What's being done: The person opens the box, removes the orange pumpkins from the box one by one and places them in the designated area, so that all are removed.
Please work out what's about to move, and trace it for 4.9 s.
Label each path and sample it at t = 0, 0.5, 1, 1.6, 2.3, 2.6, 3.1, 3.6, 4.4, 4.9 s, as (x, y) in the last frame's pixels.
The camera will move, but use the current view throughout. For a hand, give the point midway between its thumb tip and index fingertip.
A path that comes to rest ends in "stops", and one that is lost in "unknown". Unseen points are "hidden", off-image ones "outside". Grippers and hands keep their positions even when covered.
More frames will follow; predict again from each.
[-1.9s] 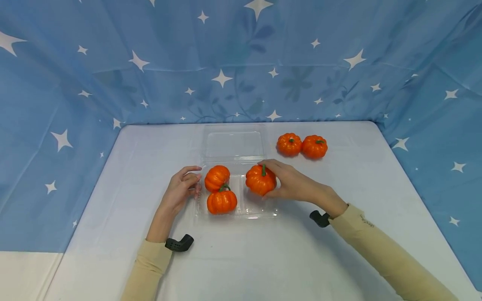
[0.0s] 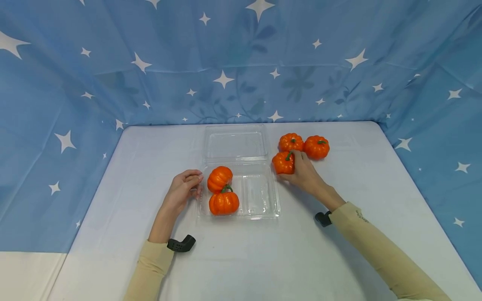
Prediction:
right hand: (289, 164) (293, 163) (287, 164) (270, 166) (245, 179) (236, 191) (229, 203) (228, 206) (230, 204) (239, 199)

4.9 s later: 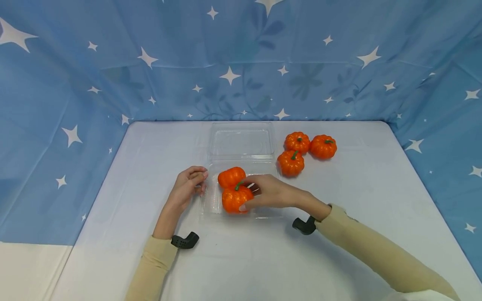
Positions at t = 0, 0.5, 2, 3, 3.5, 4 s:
small orange pumpkin: (237, 199) (245, 199) (279, 182) (313, 169) (319, 166) (317, 166)
right hand: (244, 198) (251, 198) (290, 185) (324, 173) (330, 169) (326, 168)

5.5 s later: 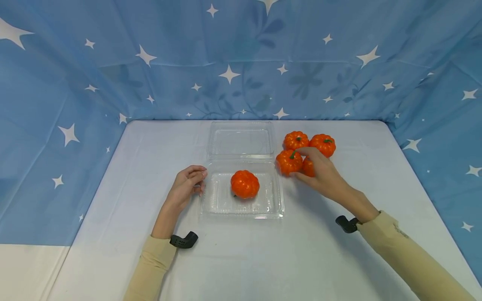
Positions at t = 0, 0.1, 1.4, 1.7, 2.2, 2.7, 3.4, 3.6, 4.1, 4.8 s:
small orange pumpkin: (245, 185) (245, 185) (244, 185) (245, 183) (250, 179) (254, 180) (260, 184) (259, 183) (264, 175) (290, 176)
right hand: (300, 165) (293, 166) (246, 198) (245, 194) (250, 183) (253, 182) (263, 186) (263, 184) (271, 176) (298, 176)

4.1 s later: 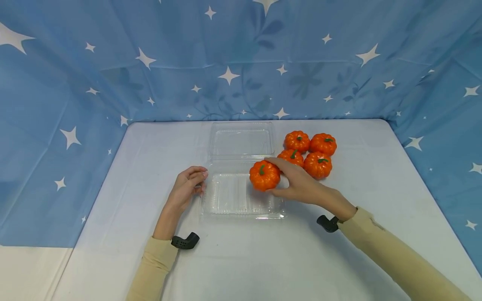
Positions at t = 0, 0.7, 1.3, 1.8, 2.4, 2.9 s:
small orange pumpkin: (264, 176) (291, 176) (300, 185) (299, 189) (297, 184) (298, 182)
right hand: (271, 177) (298, 176) (307, 187) (307, 189) (308, 186) (313, 185)

